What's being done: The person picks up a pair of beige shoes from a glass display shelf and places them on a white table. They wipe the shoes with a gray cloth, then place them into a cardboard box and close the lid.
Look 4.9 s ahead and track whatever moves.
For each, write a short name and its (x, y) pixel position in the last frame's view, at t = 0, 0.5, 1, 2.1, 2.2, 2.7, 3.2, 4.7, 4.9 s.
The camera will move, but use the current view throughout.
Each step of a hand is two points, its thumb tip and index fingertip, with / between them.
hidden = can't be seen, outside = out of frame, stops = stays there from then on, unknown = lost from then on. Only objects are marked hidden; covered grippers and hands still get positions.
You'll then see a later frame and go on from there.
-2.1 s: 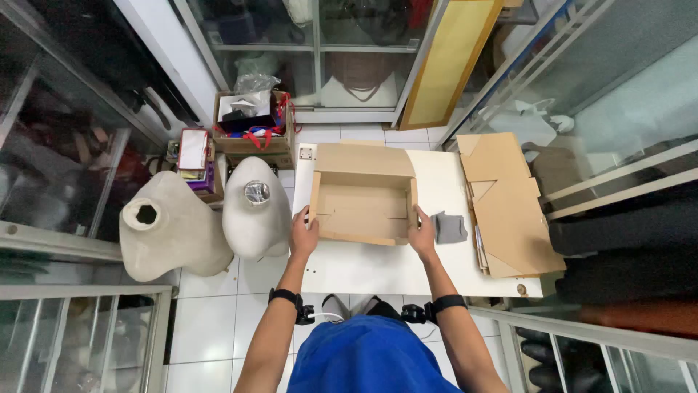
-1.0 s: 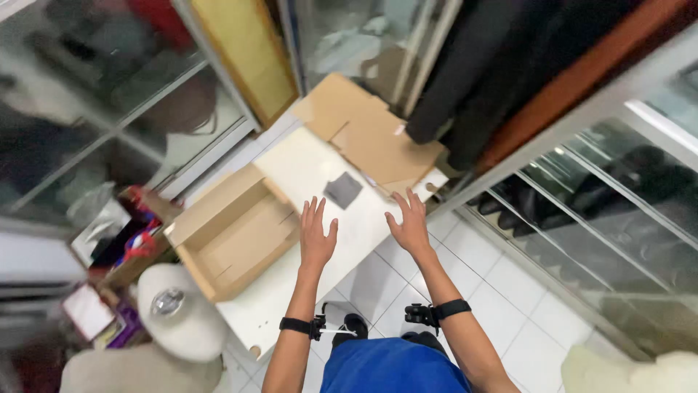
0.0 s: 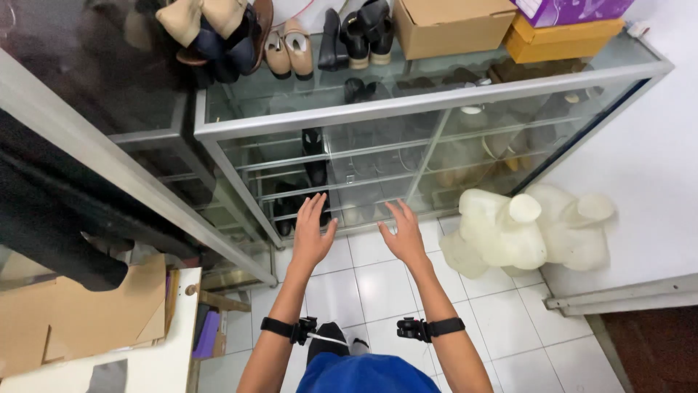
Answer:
beige pointed shoe: (277, 52) (277, 52) (277, 52) (339, 61) (340, 59) (335, 64) (336, 67) (235, 218) (198, 272)
beige pointed shoe: (299, 50) (299, 50) (299, 50) (363, 65) (365, 63) (372, 62) (371, 64) (274, 200) (238, 243)
left hand: (335, 220)/(323, 194) (357, 125)/(347, 96) (351, 77)/(341, 49) (347, 58)/(349, 43) (348, 58)/(349, 44) (338, 48)/(328, 47) (346, 57)/(333, 57) (301, 239)/(279, 229) (273, 293)/(245, 288)
right hand: (379, 225)/(387, 204) (385, 130)/(389, 107) (356, 85)/(360, 60) (354, 76)/(363, 59) (355, 69)/(368, 55) (373, 52)/(380, 49) (371, 62)/(378, 58) (307, 243)/(309, 220) (283, 293)/(280, 267)

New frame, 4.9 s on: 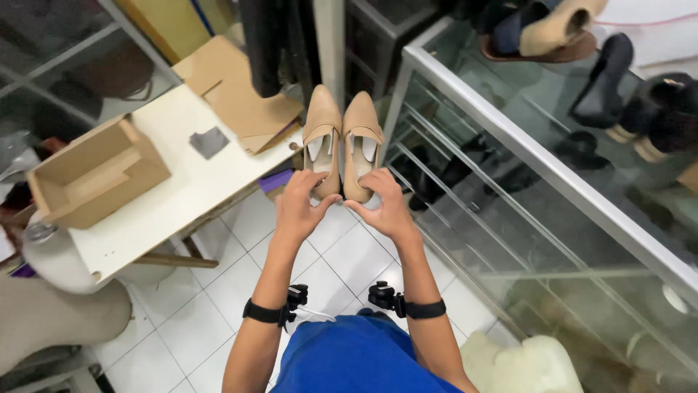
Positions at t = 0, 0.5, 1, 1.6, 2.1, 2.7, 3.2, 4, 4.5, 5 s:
beige pointed shoe: (322, 140) (164, 213) (132, 246) (170, 193) (180, 177) (168, 179) stops
beige pointed shoe: (361, 145) (177, 206) (137, 234) (172, 177) (181, 153) (172, 153) (173, 161) stops
gray cloth: (208, 142) (208, 142) (208, 142) (208, 142) (208, 142) (208, 142) (206, 136) (223, 158) (186, 140) (167, 144)
left hand: (339, 199)/(326, 176) (181, 268)/(159, 251) (138, 294)/(114, 279) (171, 224)/(153, 209) (183, 185)/(169, 174) (167, 188)/(159, 177) (162, 163)/(142, 152) (183, 170)/(153, 158) (173, 174)/(133, 152) (167, 173)/(125, 150)
right hand: (344, 207)/(360, 187) (188, 268)/(190, 245) (147, 292)/(146, 270) (176, 223)/(177, 203) (185, 183)/(184, 168) (180, 180)/(176, 171) (180, 152)/(174, 136) (214, 156)/(208, 145) (168, 137)/(167, 130) (144, 148)/(138, 135)

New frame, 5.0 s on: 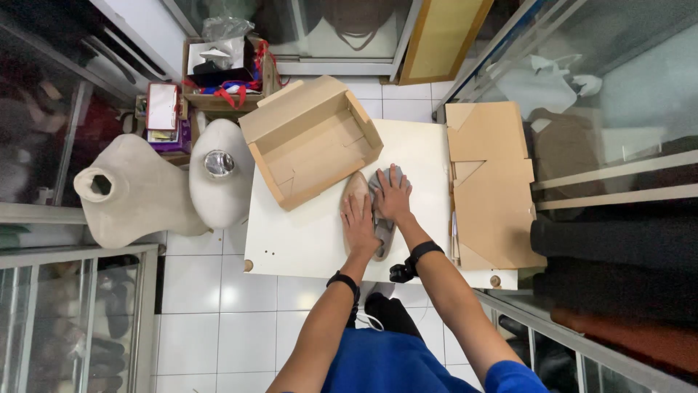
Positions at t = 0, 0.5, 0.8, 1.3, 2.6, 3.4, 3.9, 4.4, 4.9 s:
gray cloth: (386, 180) (389, 203) (394, 176) (394, 207) (390, 194) (393, 215) (395, 207) (396, 202) (401, 223)
left hand: (383, 242)/(365, 194) (383, 241)/(368, 194) (384, 239)/(367, 191) (380, 241)/(368, 194) (385, 242)/(366, 192) (384, 243)/(370, 191) (385, 243)/(380, 194) stops
right hand: (375, 190)/(378, 170) (388, 210)/(391, 191) (387, 182)/(389, 161) (390, 217)/(395, 198) (384, 202)/(385, 184) (393, 218)/(401, 200) (394, 205)/(397, 192) (394, 200)/(397, 188) (397, 220)/(417, 212)

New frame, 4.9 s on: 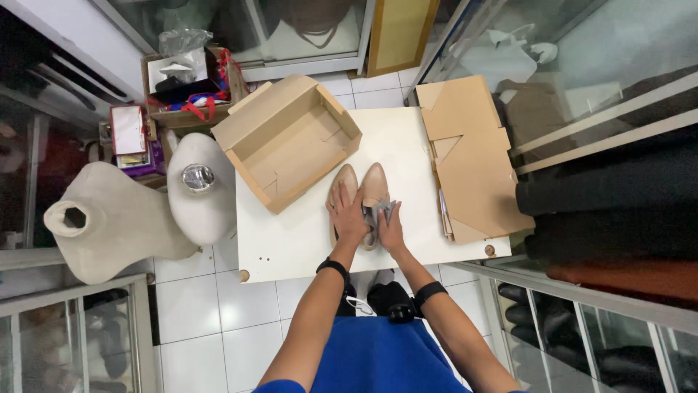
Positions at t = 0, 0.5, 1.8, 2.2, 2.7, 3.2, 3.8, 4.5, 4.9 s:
beige pointed shoe: (373, 204) (373, 204) (373, 204) (381, 212) (383, 216) (392, 222) (400, 227) (373, 231) (368, 228)
gray cloth: (385, 211) (368, 179) (377, 202) (391, 205) (378, 206) (401, 222) (414, 205) (379, 208) (383, 215)
left hand: (369, 227)/(361, 186) (369, 229)/(361, 192) (371, 229)/(359, 186) (370, 225)/(361, 203) (384, 244)/(367, 228) (407, 259)/(374, 241) (393, 250)/(374, 218) (370, 248)/(358, 207) (365, 242)/(354, 203)
right hand: (381, 208)/(399, 198) (372, 186)/(378, 160) (380, 202)/(389, 187) (398, 198)/(392, 199) (385, 226)/(373, 204) (405, 229)/(405, 214) (417, 209)/(420, 203) (385, 211)/(379, 196) (393, 228)/(379, 208)

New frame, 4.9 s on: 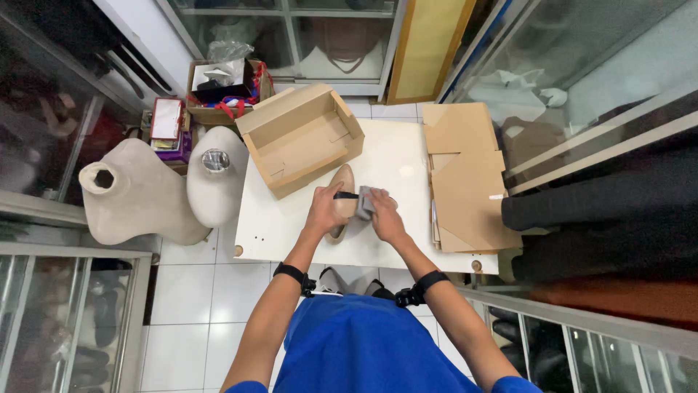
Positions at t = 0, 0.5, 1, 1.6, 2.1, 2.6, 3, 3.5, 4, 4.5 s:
beige pointed shoe: (349, 205) (354, 199) (350, 196) (352, 191) (365, 187) (376, 188) (384, 189) (403, 199) (392, 207) (386, 212)
gray cloth: (368, 202) (390, 196) (387, 197) (371, 193) (382, 190) (383, 177) (401, 198) (424, 187) (421, 200) (411, 200)
left hand: (347, 222)/(341, 184) (349, 214)/(334, 182) (346, 207)/(331, 183) (357, 201)/(352, 165) (374, 203)/(368, 157) (387, 200)/(384, 166) (386, 210)/(372, 165) (395, 222)/(391, 188) (400, 222)/(394, 197) (368, 231)/(365, 207)
right hand: (375, 215)/(364, 195) (390, 202)/(390, 195) (386, 200)/(391, 191) (377, 196)/(371, 189) (381, 192)/(377, 180) (387, 190)/(385, 166) (400, 198)/(395, 193) (422, 195)/(424, 177) (417, 218)/(414, 195) (409, 214)/(413, 194)

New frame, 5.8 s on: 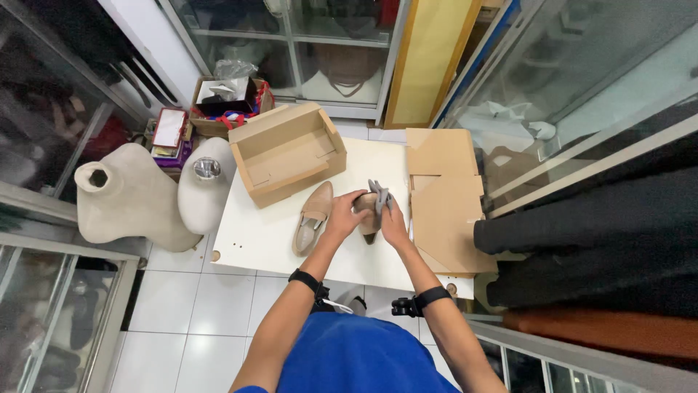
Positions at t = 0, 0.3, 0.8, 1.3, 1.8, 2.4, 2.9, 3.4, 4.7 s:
beige pointed shoe: (369, 214) (367, 219) (372, 217) (358, 211) (344, 216) (341, 212) (340, 211) (330, 212) (330, 215)
gray cloth: (380, 196) (368, 197) (382, 197) (369, 206) (336, 208) (364, 214) (381, 220) (348, 221) (351, 219)
left hand: (369, 211)/(367, 190) (358, 215)/(365, 194) (371, 216)/(370, 192) (362, 224)/(356, 193) (348, 226)/(333, 204) (342, 218)/(321, 204) (335, 218)/(316, 194) (320, 223)/(312, 195) (331, 230)/(334, 200)
right hand: (383, 203)/(380, 188) (375, 209)/(372, 186) (384, 207)/(385, 191) (376, 211)/(372, 202) (346, 215)/(340, 200) (366, 221)/(363, 215) (385, 222)/(387, 225) (350, 228)/(350, 215) (356, 223)/(351, 215)

